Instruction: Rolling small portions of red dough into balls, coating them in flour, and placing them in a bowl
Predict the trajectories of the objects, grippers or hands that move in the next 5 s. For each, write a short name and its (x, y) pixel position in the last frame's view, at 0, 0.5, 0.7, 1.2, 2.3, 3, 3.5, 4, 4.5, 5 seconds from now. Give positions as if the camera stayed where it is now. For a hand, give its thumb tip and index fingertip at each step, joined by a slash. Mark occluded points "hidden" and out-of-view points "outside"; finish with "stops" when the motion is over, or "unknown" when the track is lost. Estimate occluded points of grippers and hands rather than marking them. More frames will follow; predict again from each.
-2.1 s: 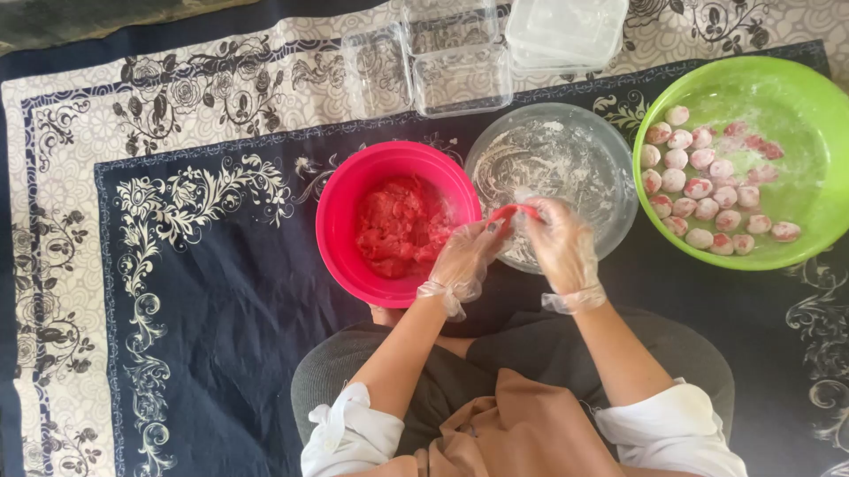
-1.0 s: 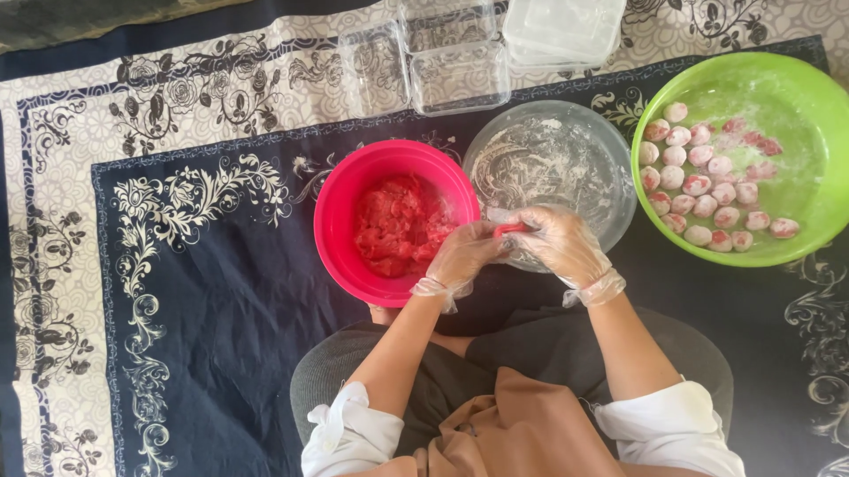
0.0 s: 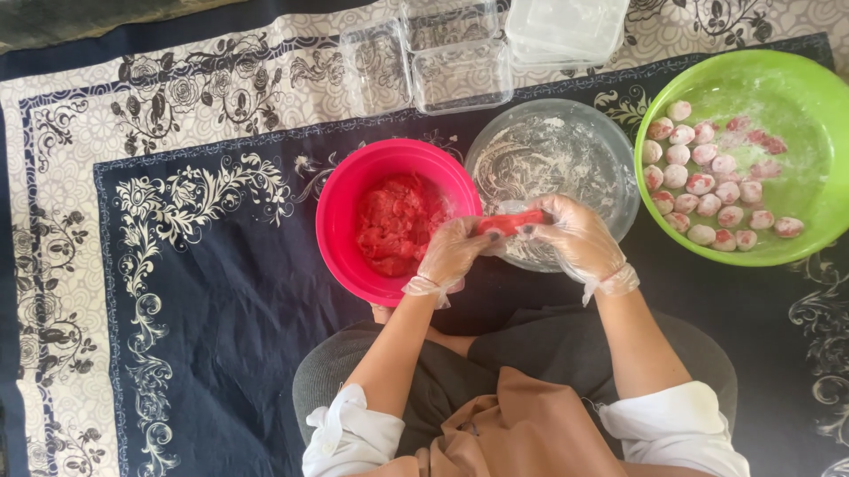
left hand: (504, 233)/(501, 226) (499, 236)/(503, 223) (510, 238)/(508, 208) (509, 222)/(508, 205) (517, 230)/(512, 228) (503, 237)/(494, 234) (505, 240)/(504, 226) (492, 225)/(498, 220) (488, 210)/(502, 218) (490, 241)/(507, 219)
right hand: (527, 230)/(528, 206) (530, 214)/(528, 193) (512, 233)/(507, 197) (520, 215)/(517, 183) (514, 238)/(512, 221) (516, 237)/(514, 209) (525, 223)/(521, 204) (547, 210)/(536, 206) (501, 232)/(490, 218) (528, 215)/(526, 193)

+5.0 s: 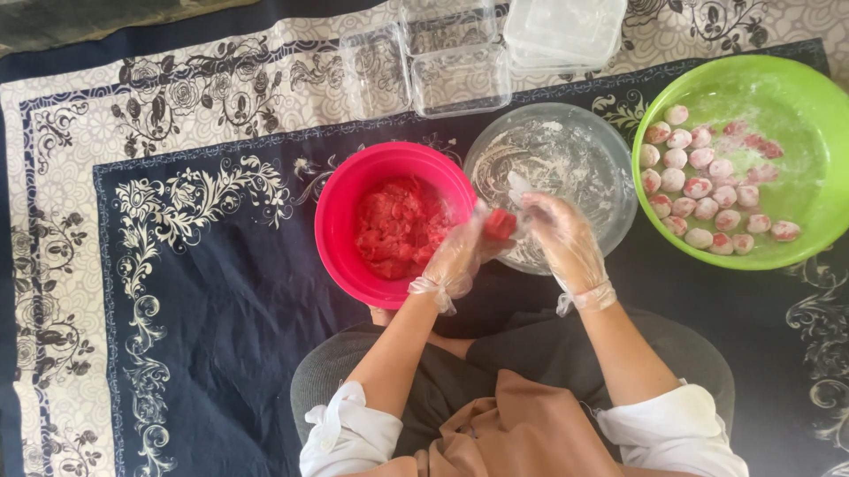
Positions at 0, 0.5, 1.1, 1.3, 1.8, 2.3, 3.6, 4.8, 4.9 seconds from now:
small piece of red dough: (499, 224) (501, 231) (509, 233) (507, 231) (512, 231) (494, 213) (495, 225) (459, 254) (459, 251)
left hand: (489, 242)/(506, 221) (510, 248)/(505, 239) (499, 237)/(499, 230) (514, 240)/(507, 232) (489, 233)/(494, 226) (493, 219)/(508, 215) (476, 262)/(494, 225) (413, 202)/(478, 195) (410, 200)/(476, 198)
right hand: (527, 216)/(524, 195) (510, 237)/(504, 221) (529, 232)/(521, 218) (519, 236)/(515, 220) (538, 220)/(530, 213) (491, 229)/(480, 210) (495, 231)/(494, 212) (465, 257)/(451, 247) (470, 256)/(457, 244)

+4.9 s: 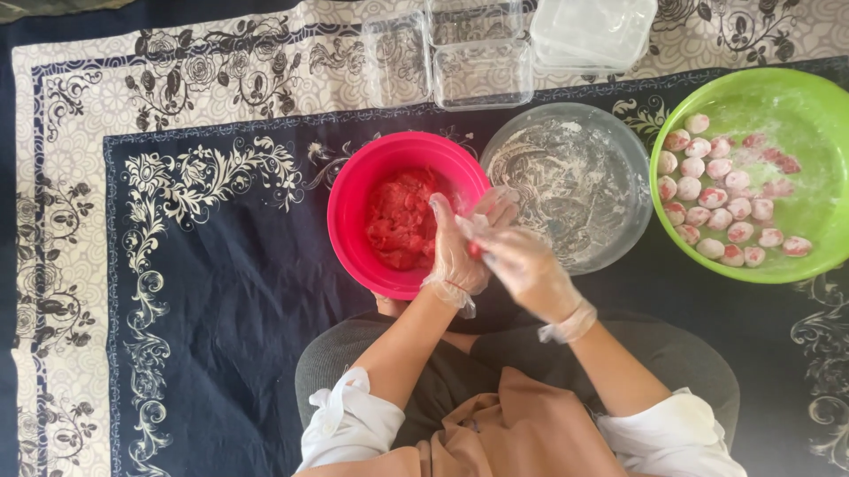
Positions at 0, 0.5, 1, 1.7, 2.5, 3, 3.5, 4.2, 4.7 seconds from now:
small piece of red dough: (474, 248) (493, 244) hidden hidden hidden hidden hidden (497, 266) hidden
left hand: (428, 193)/(493, 196) (451, 196)/(514, 197) (478, 198)/(514, 206) (489, 205)/(518, 208) (459, 264)/(474, 218) (458, 216)/(510, 191) (437, 225)/(468, 190) (439, 200)/(511, 168) (461, 267)/(489, 187)
right hand: (484, 253)/(472, 241) (485, 235)/(483, 225) (493, 247)/(493, 236) (503, 250)/(492, 236) (452, 297)/(459, 208) (489, 254)/(507, 192) (442, 306)/(463, 221) (458, 269)/(490, 190) (474, 254)/(503, 182)

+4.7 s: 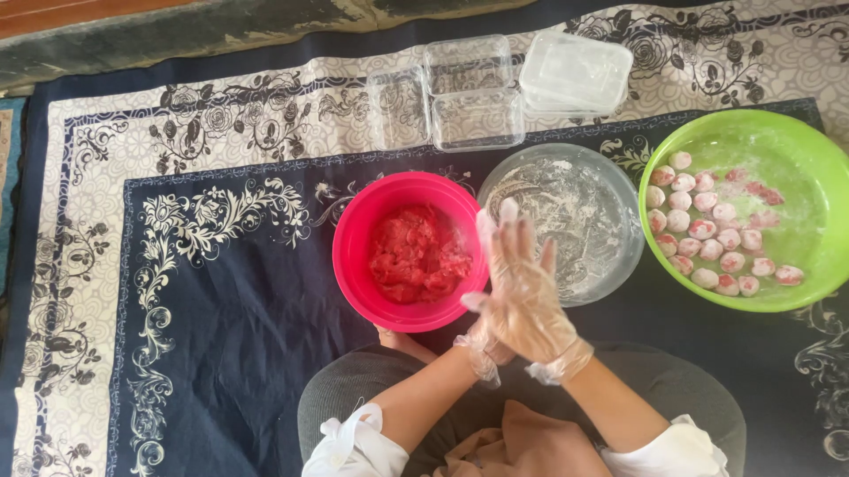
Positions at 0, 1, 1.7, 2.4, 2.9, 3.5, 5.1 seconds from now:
left hand: (456, 289)/(482, 215) (444, 329)/(467, 241) (487, 261)/(502, 231) (450, 288)/(483, 214) (430, 229)/(489, 211) (437, 324)/(455, 238) (427, 220)/(483, 201)
right hand: (470, 278)/(496, 211) (538, 303)/(541, 261) (502, 259)/(540, 210) (493, 272)/(523, 198) (489, 265)/(525, 210) (515, 302)/(525, 232) (483, 264)/(515, 209)

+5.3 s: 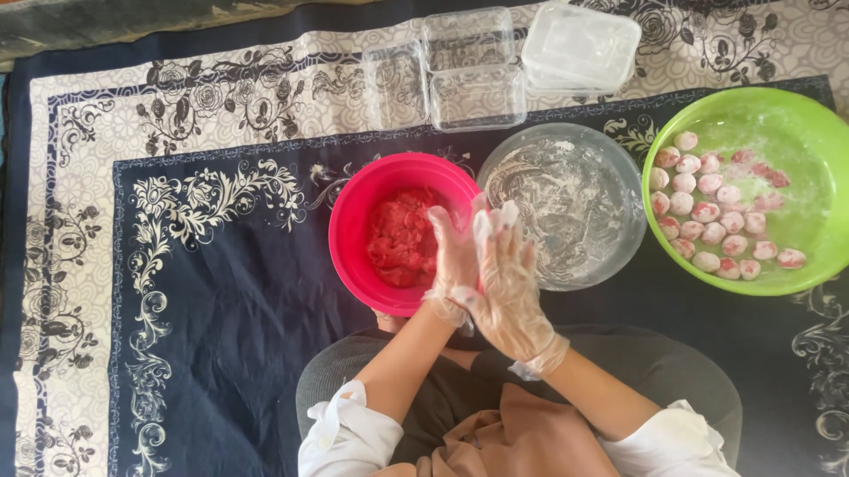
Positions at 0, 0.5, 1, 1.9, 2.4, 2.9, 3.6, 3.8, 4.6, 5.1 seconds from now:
small piece of red dough: hidden hidden (497, 282) (507, 280) (513, 279) (535, 229) (529, 218) (529, 219) hidden hidden
left hand: (423, 211)/(487, 190) (465, 253)/(501, 198) (426, 226)/(487, 195) (437, 232)/(478, 207) (448, 230)/(433, 199) (441, 243)/(422, 207) (444, 266)/(431, 224) (448, 266)/(436, 227) (447, 257)/(442, 218) (445, 255)/(443, 217)
right hand: (454, 287)/(485, 211) (498, 248)/(526, 194) (495, 250)/(526, 205) (488, 263)/(519, 211) (487, 284)/(487, 265) (526, 235)/(522, 214) (529, 223)/(524, 209) (527, 223)/(522, 213) (526, 252)/(517, 220) (489, 218)/(490, 222)

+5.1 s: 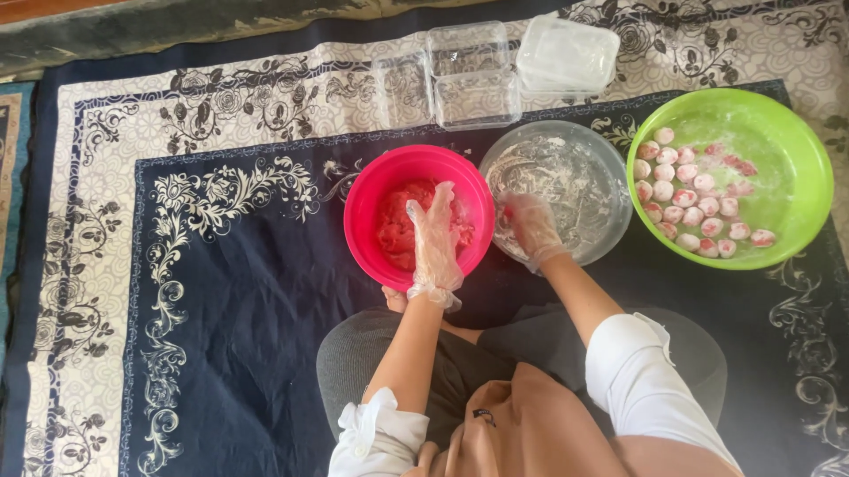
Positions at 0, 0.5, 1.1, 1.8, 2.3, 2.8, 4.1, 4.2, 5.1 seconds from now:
small piece of red dough: hidden hidden (503, 225) (510, 221) (502, 232) hidden (514, 239) (519, 235) (510, 230)
left hand: (455, 234)/(452, 199) (455, 232)/(455, 197) (460, 234)/(459, 199) (461, 232)/(461, 198) (403, 206)/(442, 178) (414, 201)/(445, 185) (413, 194)/(452, 181) stops
right hand: (492, 207)/(492, 212) (481, 226)/(473, 197) (494, 236)/(498, 230) (508, 220)/(510, 219) (511, 228)/(491, 201) (518, 246)/(508, 237) (516, 247)/(518, 241) (508, 240)/(510, 232) (505, 237)/(497, 234)

